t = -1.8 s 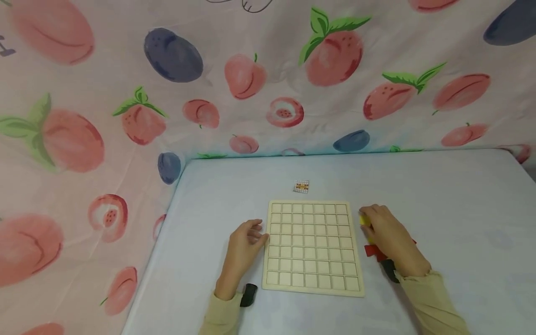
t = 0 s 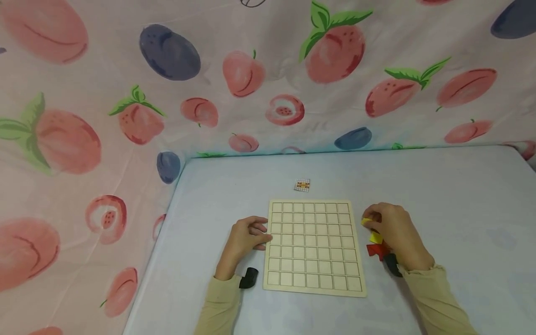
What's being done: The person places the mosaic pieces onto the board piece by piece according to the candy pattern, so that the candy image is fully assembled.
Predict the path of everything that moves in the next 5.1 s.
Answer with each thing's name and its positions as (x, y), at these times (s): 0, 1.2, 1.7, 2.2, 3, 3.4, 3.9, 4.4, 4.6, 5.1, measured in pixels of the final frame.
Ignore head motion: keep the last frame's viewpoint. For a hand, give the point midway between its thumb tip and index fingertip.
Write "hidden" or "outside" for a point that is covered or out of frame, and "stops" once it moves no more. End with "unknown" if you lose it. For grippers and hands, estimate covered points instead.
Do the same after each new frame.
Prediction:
yellow square mosaic piece: (367, 221) (348, 241) stops
red quarter-circle mosaic piece: (382, 210) (382, 210) (382, 210) (382, 210) (382, 210) (382, 208) (382, 208) (383, 207) (379, 206) (360, 218)
right hand: (365, 222) (347, 238) (345, 240) (348, 234) (372, 215) (378, 212) (380, 213) (379, 212) (375, 211) (361, 220)

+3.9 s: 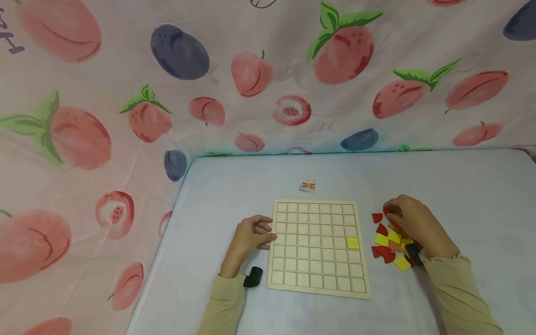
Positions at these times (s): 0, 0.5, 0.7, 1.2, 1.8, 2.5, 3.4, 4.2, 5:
red quarter-circle mosaic piece: (388, 210) (389, 209) (385, 208) (366, 219) (356, 226) (352, 233) stops
right hand: (386, 215) (385, 215) (381, 213) (366, 222) (356, 226) (352, 231) (364, 225) (374, 221) (373, 223)

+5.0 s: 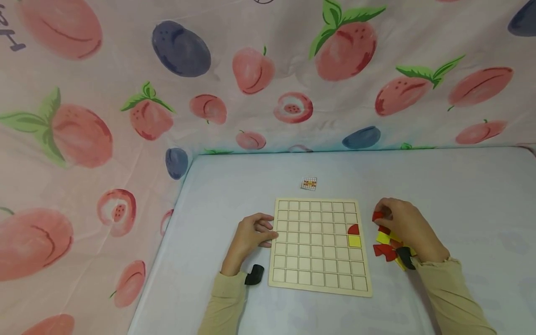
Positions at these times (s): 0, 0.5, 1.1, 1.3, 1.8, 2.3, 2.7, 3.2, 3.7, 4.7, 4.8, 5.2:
red quarter-circle mosaic piece: (378, 216) (372, 218) (366, 224) (360, 230) (357, 243) (356, 253) stops
right hand: (374, 221) (370, 220) (365, 228) (363, 233) (357, 246) (356, 253) (354, 252) (355, 253) (353, 254) (361, 247) (363, 245) (373, 241)

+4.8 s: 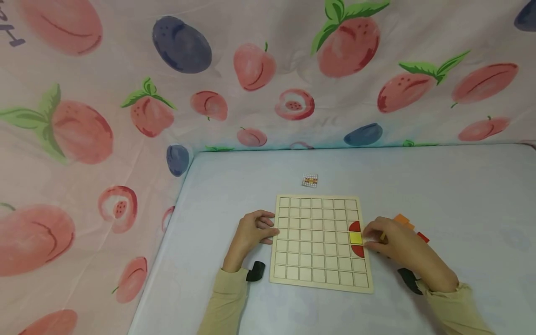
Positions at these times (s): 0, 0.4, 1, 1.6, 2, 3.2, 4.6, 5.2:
red quarter-circle mosaic piece: (385, 222) (385, 222) (385, 222) (385, 222) (386, 223) (370, 222) (340, 224) (341, 224)
right hand: (364, 243) (374, 239) (379, 237) (386, 233) (386, 227) (370, 224) (340, 224) (339, 226)

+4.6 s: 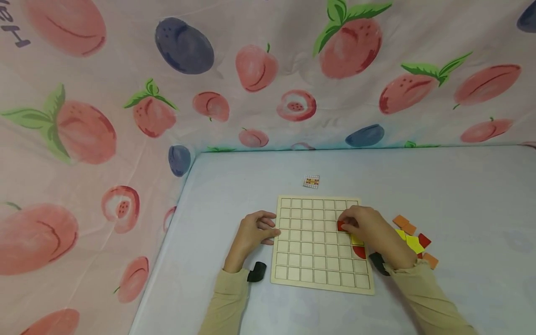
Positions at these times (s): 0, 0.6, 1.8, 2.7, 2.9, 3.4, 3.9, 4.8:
orange square mosaic piece: (401, 221) (401, 221) (401, 221) (401, 221) (400, 220) (398, 218) (381, 223) (350, 234)
right hand: (342, 226) (340, 227) (364, 219) (389, 222) (393, 221) (392, 223) (375, 226) (348, 233)

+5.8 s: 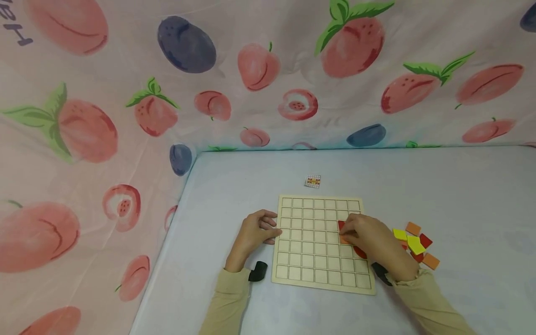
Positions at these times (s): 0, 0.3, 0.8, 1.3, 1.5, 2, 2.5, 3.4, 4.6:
red quarter-circle mosaic piece: (399, 250) (399, 250) (399, 250) (399, 250) (399, 250) (399, 250) (401, 248) (400, 250) (359, 245)
right hand: (342, 238) (342, 238) (355, 232) (373, 232) (379, 233) (388, 241) (396, 251) (396, 255) (361, 248)

